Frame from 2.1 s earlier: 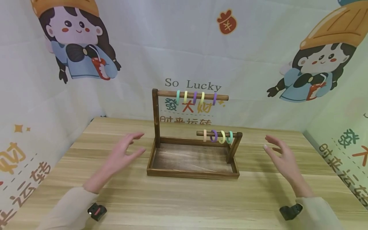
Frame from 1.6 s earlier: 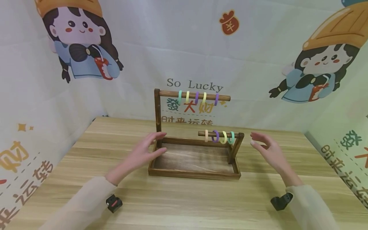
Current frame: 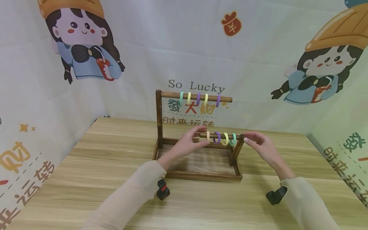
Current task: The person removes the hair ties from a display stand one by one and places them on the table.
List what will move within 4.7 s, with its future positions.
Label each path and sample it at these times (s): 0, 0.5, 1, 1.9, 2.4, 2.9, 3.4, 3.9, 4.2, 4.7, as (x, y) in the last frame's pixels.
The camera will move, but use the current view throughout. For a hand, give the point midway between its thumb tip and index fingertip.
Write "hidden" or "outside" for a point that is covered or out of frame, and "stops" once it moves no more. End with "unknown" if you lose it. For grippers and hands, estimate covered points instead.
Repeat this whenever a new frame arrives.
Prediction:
peach hair tie: (208, 137) (208, 136) (202, 135) (191, 137) (185, 143) (177, 151) (167, 161) (162, 170) (157, 176) (148, 181)
left hand: (202, 133) (205, 134) (200, 134) (189, 136) (184, 141) (177, 149) (169, 159) (163, 167) (159, 172) (151, 177)

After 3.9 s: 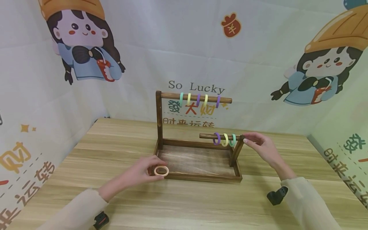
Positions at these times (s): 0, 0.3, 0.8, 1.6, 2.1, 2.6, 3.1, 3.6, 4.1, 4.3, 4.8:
peach hair tie: (162, 171) (157, 176) (148, 182) (133, 185) (124, 185) (122, 189) stops
left hand: (163, 167) (159, 172) (151, 178) (138, 180) (129, 181) (127, 183) (133, 177) (149, 172) (162, 169) (168, 167) (179, 158)

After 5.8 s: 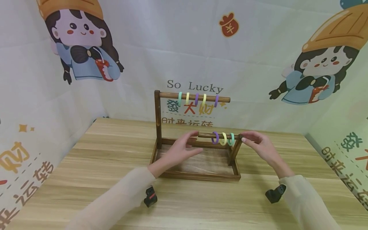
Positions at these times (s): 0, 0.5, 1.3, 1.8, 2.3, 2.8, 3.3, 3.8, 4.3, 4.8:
purple hair tie: (216, 138) (216, 138) (216, 138) (216, 136) (214, 136) (209, 134) (204, 134) (198, 135) (192, 137) (186, 142)
left hand: (195, 138) (203, 133) (211, 132) (212, 135) (211, 135) (207, 134) (201, 133) (196, 134) (190, 136) (186, 140)

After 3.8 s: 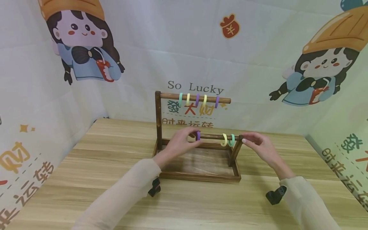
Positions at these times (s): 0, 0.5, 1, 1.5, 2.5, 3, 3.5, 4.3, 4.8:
purple hair tie: (198, 135) (192, 137) (187, 142) (185, 150) (169, 166) (162, 172) (153, 183) (145, 189) (144, 190)
left hand: (197, 135) (191, 137) (186, 141) (184, 147) (171, 163) (163, 170) (155, 179) (148, 185) (147, 186)

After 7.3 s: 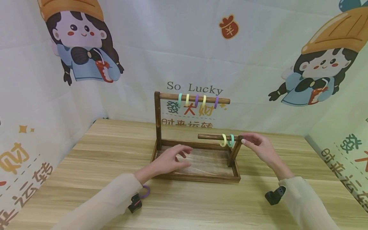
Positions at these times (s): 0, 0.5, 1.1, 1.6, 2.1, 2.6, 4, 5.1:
yellow hair tie: (224, 141) (224, 141) (224, 141) (224, 141) (224, 141) (224, 141) (224, 138) (208, 133)
left hand: (187, 153) (192, 142) (197, 133) (207, 130) (215, 131) (219, 133) (218, 138) (204, 132)

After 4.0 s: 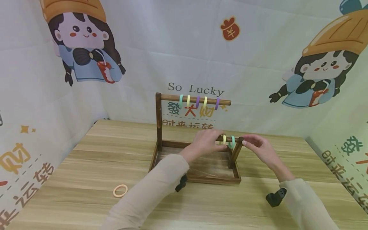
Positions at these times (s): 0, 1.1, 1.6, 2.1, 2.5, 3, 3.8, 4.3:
yellow hair tie: (224, 139) (208, 134) (201, 133) (196, 134) (187, 133) (187, 145) (183, 167) (178, 178)
left hand: (219, 139) (205, 133) (200, 132) (194, 133) (187, 134) (186, 144) (184, 163) (178, 173)

